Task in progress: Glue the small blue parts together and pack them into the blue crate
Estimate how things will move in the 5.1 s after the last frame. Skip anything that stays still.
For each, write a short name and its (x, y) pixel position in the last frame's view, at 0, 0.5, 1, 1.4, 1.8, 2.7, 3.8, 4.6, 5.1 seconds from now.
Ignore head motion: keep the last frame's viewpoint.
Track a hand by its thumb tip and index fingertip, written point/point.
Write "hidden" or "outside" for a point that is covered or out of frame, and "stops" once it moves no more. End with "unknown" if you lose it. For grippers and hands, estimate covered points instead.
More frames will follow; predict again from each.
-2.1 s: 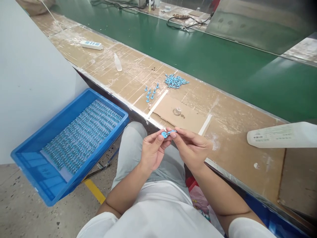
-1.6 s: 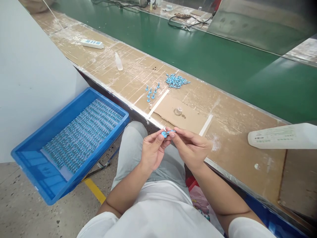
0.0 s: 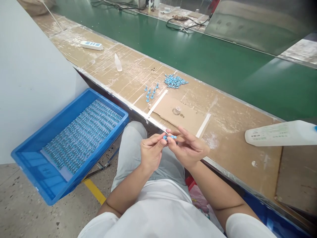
small round blue cap: (165, 138) (163, 135) (162, 136) (161, 134) (155, 140) (50, 191) (42, 182) (37, 181) (32, 182)
small blue stem piece: (172, 137) (170, 135) (169, 135) (168, 134) (163, 138) (63, 181) (48, 174) (42, 171) (35, 180)
left hand: (166, 140)/(164, 134) (165, 139)/(162, 133) (164, 139)/(161, 132) (160, 139)/(160, 129) (155, 145)/(155, 137) (57, 194)/(47, 195) (47, 187)/(41, 184) (45, 184)/(30, 182) (34, 184)/(36, 179)
right hand: (168, 140)/(180, 127) (166, 138)/(172, 132) (166, 140)/(172, 133) (163, 136)/(171, 127) (157, 139)/(163, 130) (64, 181)/(70, 171) (44, 177)/(50, 165) (39, 177)/(48, 162) (79, 168)/(84, 161)

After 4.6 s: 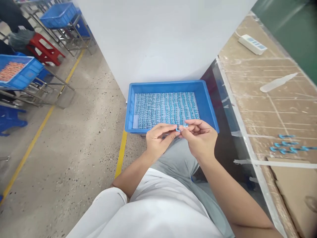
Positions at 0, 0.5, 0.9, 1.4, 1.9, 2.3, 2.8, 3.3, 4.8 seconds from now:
small round blue cap: (177, 129) (135, 110) hidden hidden hidden hidden hidden hidden hidden
small blue stem piece: (184, 126) (137, 111) hidden hidden hidden hidden hidden hidden hidden
left hand: (177, 135)/(177, 126) (136, 113)/(137, 110) (136, 117)/(137, 117) (136, 114)/(137, 117) (139, 116)/(137, 116) (140, 117)/(139, 114) (140, 117)/(139, 114) (140, 114)/(138, 111) (140, 114)/(139, 111)
right hand: (180, 128)/(184, 121) (169, 135)/(170, 131) (183, 150)/(183, 148) (183, 150)/(182, 148) stops

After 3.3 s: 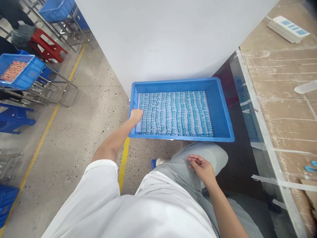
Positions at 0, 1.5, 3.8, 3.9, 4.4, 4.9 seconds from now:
left hand: (143, 116)/(142, 113) (143, 116)/(142, 113) (145, 113)/(143, 112) (145, 113)/(143, 112) (145, 110)/(144, 108) (146, 110)/(144, 108)

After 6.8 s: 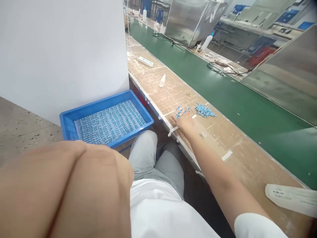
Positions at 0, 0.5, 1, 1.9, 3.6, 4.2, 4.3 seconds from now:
handful of glued blue parts: (182, 112) (179, 110) (179, 115) (180, 105) (178, 107) (145, 118) (137, 123)

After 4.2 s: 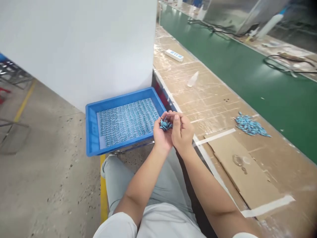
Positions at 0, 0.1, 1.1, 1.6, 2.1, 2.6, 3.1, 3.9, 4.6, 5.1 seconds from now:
handful of glued blue parts: (165, 124) (155, 129) (91, 161) (81, 167) (72, 171) (73, 173) (73, 174) (75, 174) (75, 170) (84, 163)
single glued blue part: hidden hidden (91, 152) (90, 149) (102, 138) hidden hidden hidden hidden hidden
left hand: (161, 117)/(165, 114) (150, 121)/(154, 118) (88, 155)/(91, 151) (88, 149)/(92, 147) (68, 166)/(70, 165) (68, 168)/(72, 167) (68, 169)/(72, 167) (70, 169)/(73, 168) (71, 168)/(74, 164) (82, 158)/(83, 155)
right hand: (177, 117)/(170, 113) (163, 121)/(161, 116) (88, 152)/(94, 150) (91, 150)/(94, 151) (101, 140)/(103, 139) (102, 140)/(106, 140) (104, 139)/(106, 138) (105, 139)/(107, 138) (100, 136)/(102, 136) (83, 162)/(83, 160)

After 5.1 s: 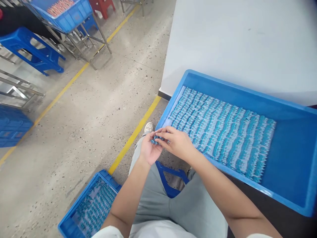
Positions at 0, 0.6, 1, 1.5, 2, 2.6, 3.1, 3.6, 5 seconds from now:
handful of glued blue parts: (155, 139) (158, 144) (159, 143) (160, 142) (157, 139) (146, 139) (147, 139) (155, 138) (156, 140)
single glued blue part: hidden hidden (164, 139) (171, 138) (175, 122) hidden hidden hidden hidden
left hand: (156, 132)/(159, 131) (159, 134)/(162, 133) (159, 134)/(164, 137) (159, 133)/(164, 131) (158, 131)/(160, 129) (146, 133)/(147, 131) (146, 132)/(149, 129) (155, 131)/(160, 126) (159, 134)/(158, 129)
right hand: (158, 139)/(156, 136) (159, 141)/(159, 142) (160, 140)/(160, 141) (166, 139)/(166, 136) (175, 123)/(175, 121) (169, 122)/(170, 121) (171, 122)/(172, 121) (161, 137)/(160, 136) (168, 130)/(168, 127)

